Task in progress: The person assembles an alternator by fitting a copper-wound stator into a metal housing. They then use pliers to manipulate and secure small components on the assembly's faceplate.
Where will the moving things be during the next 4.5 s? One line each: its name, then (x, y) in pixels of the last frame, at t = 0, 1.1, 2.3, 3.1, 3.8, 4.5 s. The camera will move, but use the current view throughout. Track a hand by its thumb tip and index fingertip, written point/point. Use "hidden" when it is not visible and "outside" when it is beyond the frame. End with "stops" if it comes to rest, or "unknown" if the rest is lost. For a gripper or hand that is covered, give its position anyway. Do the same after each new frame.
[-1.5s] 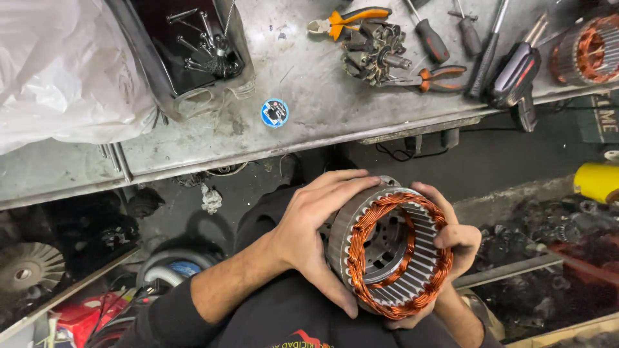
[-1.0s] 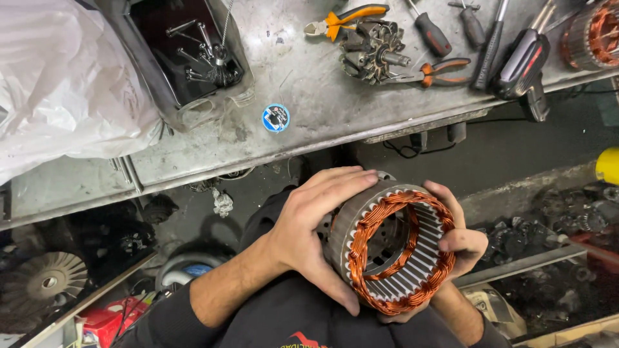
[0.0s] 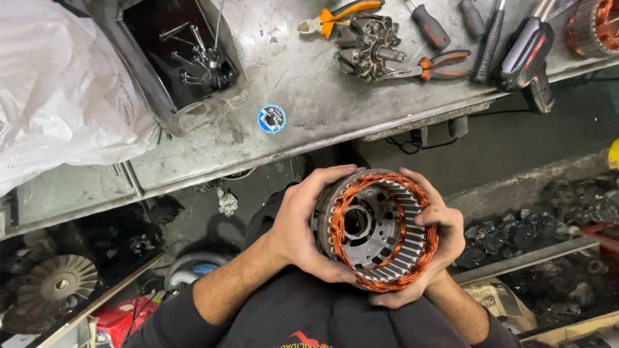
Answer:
copper-wound stator ring: (379, 230) (373, 226) (399, 212) (424, 226) (420, 234) (431, 230)
metal alternator housing with faceplate: (360, 224) (364, 218) (381, 209) (381, 233) (381, 239) (385, 236)
left hand: (353, 280)/(350, 171) (336, 277)/(345, 169) (370, 276)/(376, 163) (385, 291)/(388, 194) (382, 297)/(387, 204) (373, 313)/(405, 179)
right hand: (377, 295)/(423, 210) (368, 289)/(416, 206) (404, 288)/(416, 148) (421, 273)/(428, 171) (424, 269)/(416, 178) (431, 267)/(415, 171)

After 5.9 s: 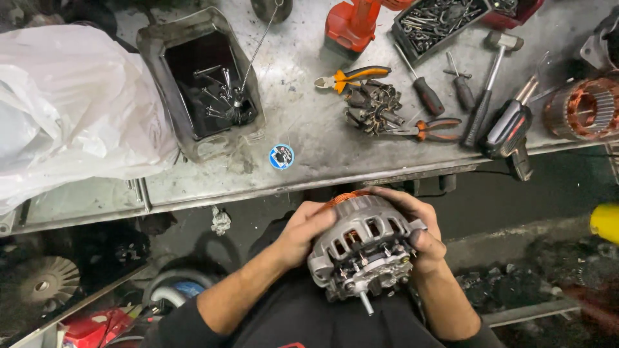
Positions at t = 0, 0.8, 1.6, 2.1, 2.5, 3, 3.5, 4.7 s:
copper-wound stator ring: (354, 205) (341, 221) (341, 212) (347, 202) (358, 204) (363, 161) hidden hidden
metal alternator housing with faceplate: (366, 251) (368, 236) (366, 231) (360, 243) (356, 237) (362, 205) (355, 209) (329, 176)
left hand: (316, 207)/(349, 210) (340, 210)/(358, 210) (341, 199)/(353, 212) (323, 215)/(345, 210) (313, 213)/(328, 181) (310, 205)/(331, 166) (317, 174)/(336, 168) (293, 162)/(310, 159)
right hand: (423, 235)/(377, 189) (346, 279)/(381, 190) (346, 276)/(374, 191) (405, 236)/(369, 174) (381, 255)/(377, 190) (418, 213)/(370, 184) (431, 219)/(382, 206) (434, 149)/(426, 115)

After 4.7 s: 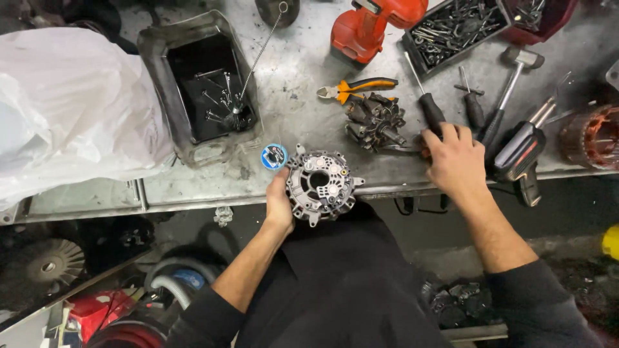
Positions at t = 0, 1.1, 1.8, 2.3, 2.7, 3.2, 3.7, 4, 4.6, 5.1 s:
metal alternator housing with faceplate: (320, 185) (330, 167) (329, 164) (329, 164) (329, 164) (328, 164) (328, 164) (328, 165) (333, 165) (330, 157)
orange-and-black needle-nose pliers: (423, 149) (360, 238) (353, 229) (354, 227) (348, 229) (362, 217) (370, 209) (337, 228) (358, 236) (356, 218)
left hand: (283, 168)/(302, 165) (334, 201)/(313, 153) (327, 199)/(315, 147) (328, 200)/(315, 149) (327, 200)/(315, 148) (327, 201)/(314, 148) (326, 200)/(313, 147) (327, 200)/(314, 149) (306, 194)/(328, 149) (324, 195)/(333, 150)
right hand: (433, 168)/(427, 130) (357, 249)/(346, 235) (350, 239)/(340, 229) (352, 237)/(342, 230) (346, 236)/(337, 231) (360, 235)/(355, 228) (370, 232)/(363, 220) (326, 245)/(325, 232) (354, 249)/(344, 240) (352, 228)/(341, 222)

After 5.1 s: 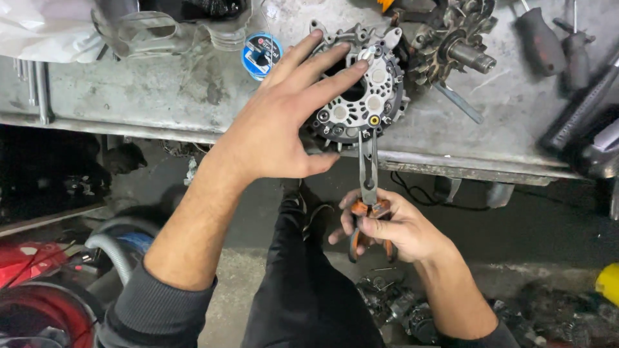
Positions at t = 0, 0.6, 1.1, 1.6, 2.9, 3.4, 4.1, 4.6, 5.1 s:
metal alternator housing with faceplate: (354, 89) (355, 94) (356, 93) (357, 94) (365, 94) (362, 101) (348, 102) stops
orange-and-black needle-nose pliers: (369, 206) (352, 210) (356, 212) (422, 176) (413, 234) (404, 223) (373, 217) (363, 222) (410, 190)
left hand: (329, 159)/(365, 71) (335, 160)/(361, 74) (337, 161)/(364, 78) (334, 157)/(346, 107) (397, 131)/(356, 112) (373, 136)/(346, 113) (346, 142)/(320, 119) stops
right hand: (362, 221)/(345, 208) (348, 226)/(333, 209) (346, 222)/(337, 221) (417, 197)/(419, 204) (403, 254)/(386, 236) (398, 243)/(377, 231) (368, 237)/(348, 228) (346, 239)/(344, 235) (410, 223)/(404, 217)

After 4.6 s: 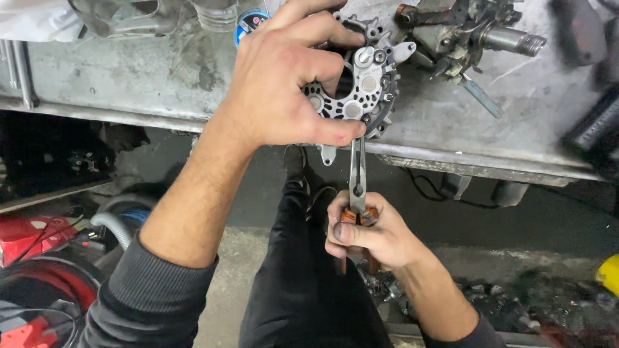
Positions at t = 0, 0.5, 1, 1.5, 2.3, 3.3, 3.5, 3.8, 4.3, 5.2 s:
metal alternator housing with faceplate: (346, 80) (348, 80) (346, 83) (347, 86) (344, 87) (330, 94) (332, 84) (340, 80) (344, 86) (349, 91)
orange-and-black needle-nose pliers: (358, 213) (413, 179) (394, 190) (345, 220) (348, 218) (395, 230) (387, 225) (374, 215) (367, 213) (423, 178)
left hand: (342, 126)/(313, 100) (343, 126)/(309, 101) (350, 127)/(312, 101) (349, 130)/(312, 105) (349, 133)/(312, 108) (306, 161)/(321, 109) (295, 160)/(319, 109) (356, 137)/(324, 106) (354, 132)/(314, 105) (352, 135)/(315, 111)
right hand: (338, 231)/(337, 225) (409, 215)/(403, 208) (384, 226)/(379, 211) (316, 235)/(320, 226) (320, 230)/(323, 227) (388, 251)/(370, 229) (381, 245)/(362, 224) (369, 233)/(350, 212) (358, 227)/(342, 215) (411, 219)/(406, 199)

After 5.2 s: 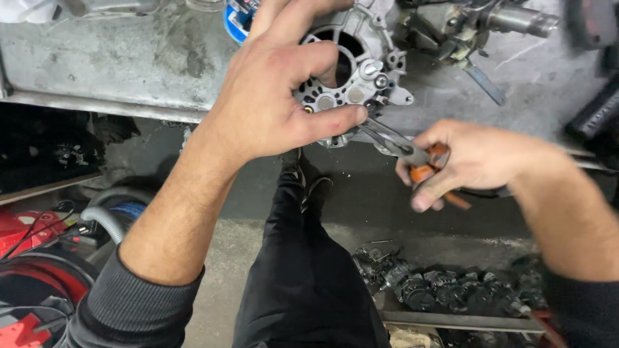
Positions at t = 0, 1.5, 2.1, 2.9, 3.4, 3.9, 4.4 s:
metal alternator housing with faceplate: (346, 70) (339, 74) (338, 76) (336, 84) stops
orange-and-black needle-nose pliers: (424, 162) (430, 184) (437, 190) (410, 204) (405, 203) (398, 202) (398, 201)
left hand: (350, 117)/(310, 91) (365, 104)/(306, 84) (362, 105)/(321, 83) (351, 124)/(306, 97) (350, 123)/(304, 95) stops
right hand: (411, 205)/(406, 185) (429, 207)/(410, 204) (431, 199)/(424, 206) (414, 223)/(388, 209) (410, 221)/(380, 204) (404, 220)/(375, 203) (401, 221)/(375, 202)

